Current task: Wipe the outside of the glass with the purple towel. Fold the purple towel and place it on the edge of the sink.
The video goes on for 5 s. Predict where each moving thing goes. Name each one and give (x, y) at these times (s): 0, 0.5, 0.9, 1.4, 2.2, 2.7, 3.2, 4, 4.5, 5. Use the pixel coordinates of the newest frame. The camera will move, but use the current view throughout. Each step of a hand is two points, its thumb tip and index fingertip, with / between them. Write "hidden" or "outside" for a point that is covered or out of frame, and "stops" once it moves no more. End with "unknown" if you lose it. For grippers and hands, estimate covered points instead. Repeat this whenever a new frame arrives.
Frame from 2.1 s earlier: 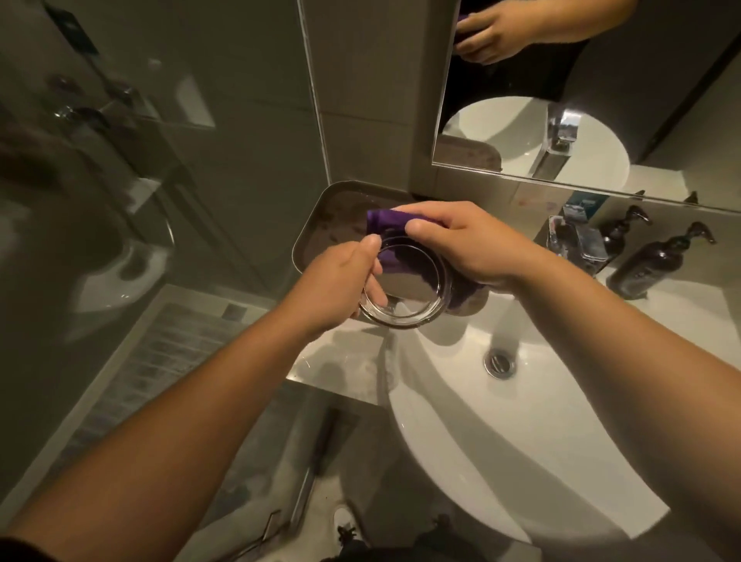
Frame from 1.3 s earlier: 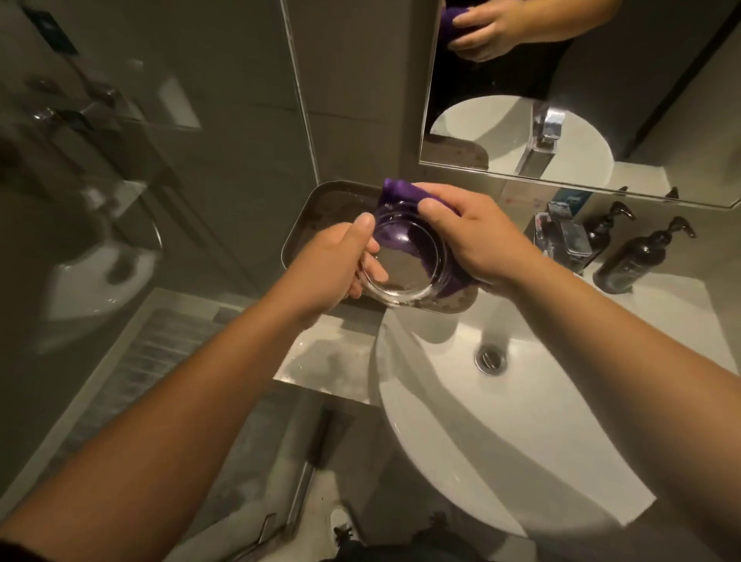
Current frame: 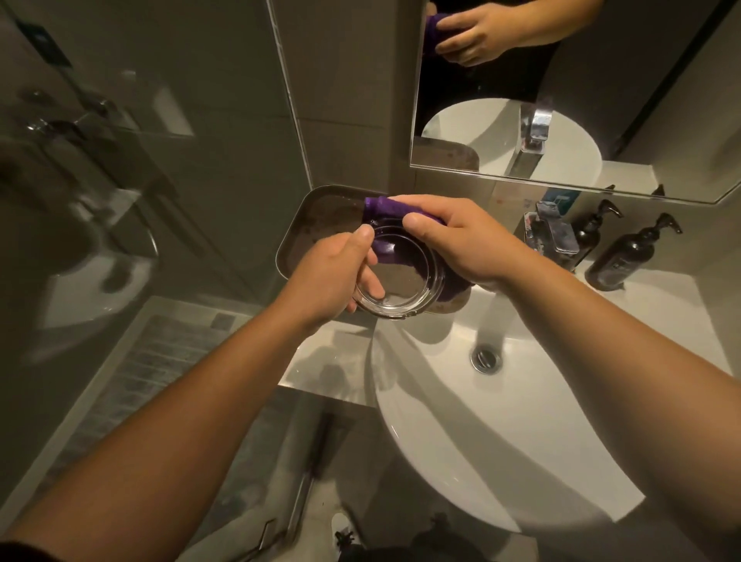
clear round glass: (397, 270) (370, 272) (361, 290) (338, 327) (312, 351) stops
purple towel: (405, 232) (402, 263) (396, 298) (386, 318) (360, 357) (359, 354) (361, 351) (448, 363) (584, 501) outside
left hand: (363, 222)/(376, 260) (326, 253)/(354, 273) (316, 270)/(341, 294) (302, 300)/(318, 329) (286, 337)/(281, 348) (288, 337)/(281, 343) (288, 338)/(275, 338) (418, 348)/(425, 324) (564, 524)/(585, 488) outside/(592, 554)
right hand: (402, 218)/(379, 204) (416, 253)/(402, 230) (390, 265)/(378, 259) (360, 318)/(367, 316) (336, 329)/(340, 331) (334, 330)/(339, 330) (331, 331)/(340, 331) (424, 433)/(444, 340) outside outside

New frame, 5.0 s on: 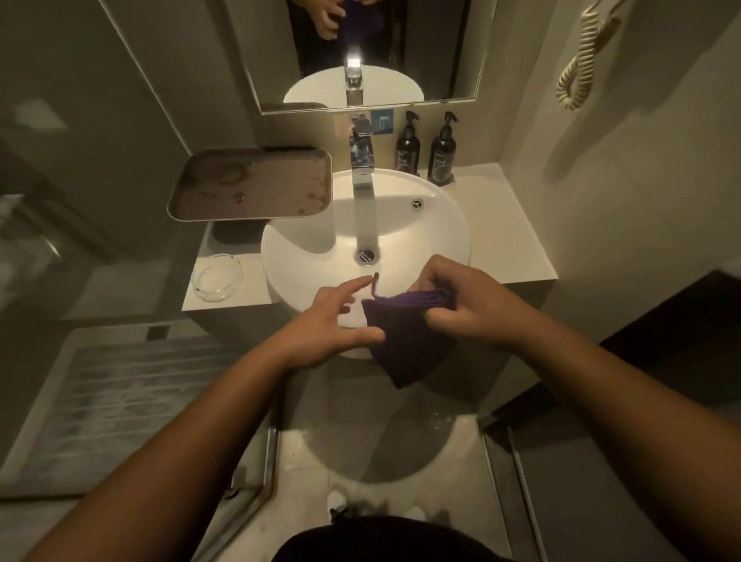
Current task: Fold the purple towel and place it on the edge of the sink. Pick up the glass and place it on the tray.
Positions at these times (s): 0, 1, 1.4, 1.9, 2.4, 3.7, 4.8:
purple towel: (409, 330) (370, 319) (369, 325) stops
left hand: (389, 332)/(375, 272) (342, 290)/(340, 280) (357, 335)/(357, 310) (345, 331)/(351, 314) (351, 337)/(335, 282) (215, 306)/(178, 276) (211, 289)/(189, 268)
right hand: (417, 311)/(421, 299) (392, 290)/(399, 273) (369, 340)/(376, 314) (383, 334)/(375, 313) (371, 328)/(382, 283) (221, 293)/(219, 253) (224, 282)/(212, 251)

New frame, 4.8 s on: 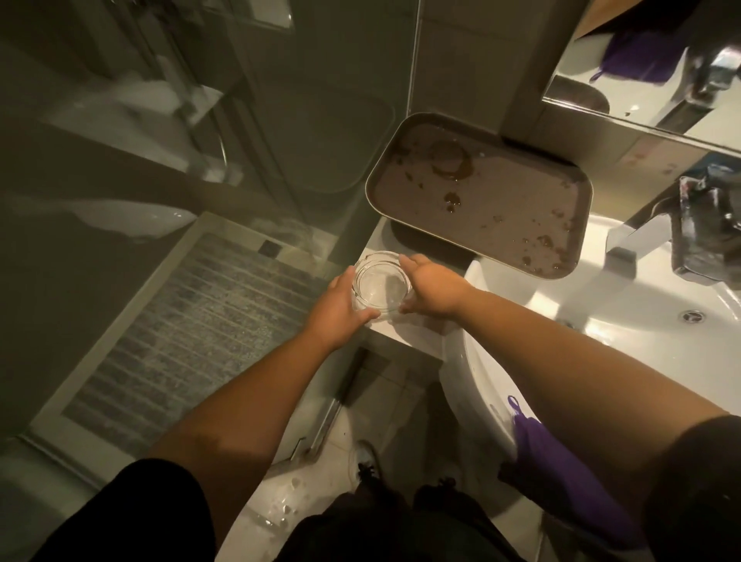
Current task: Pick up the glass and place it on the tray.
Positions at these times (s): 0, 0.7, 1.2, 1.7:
clear round glass: (381, 285) (432, 197) (454, 147) (454, 147)
left hand: (379, 313)/(362, 270) (428, 230)/(398, 168) (449, 172)/(430, 123) (448, 171)/(428, 123)
right hand: (396, 311)/(395, 259) (440, 236)/(460, 177) (463, 178)/(477, 130) (460, 176)/(478, 128)

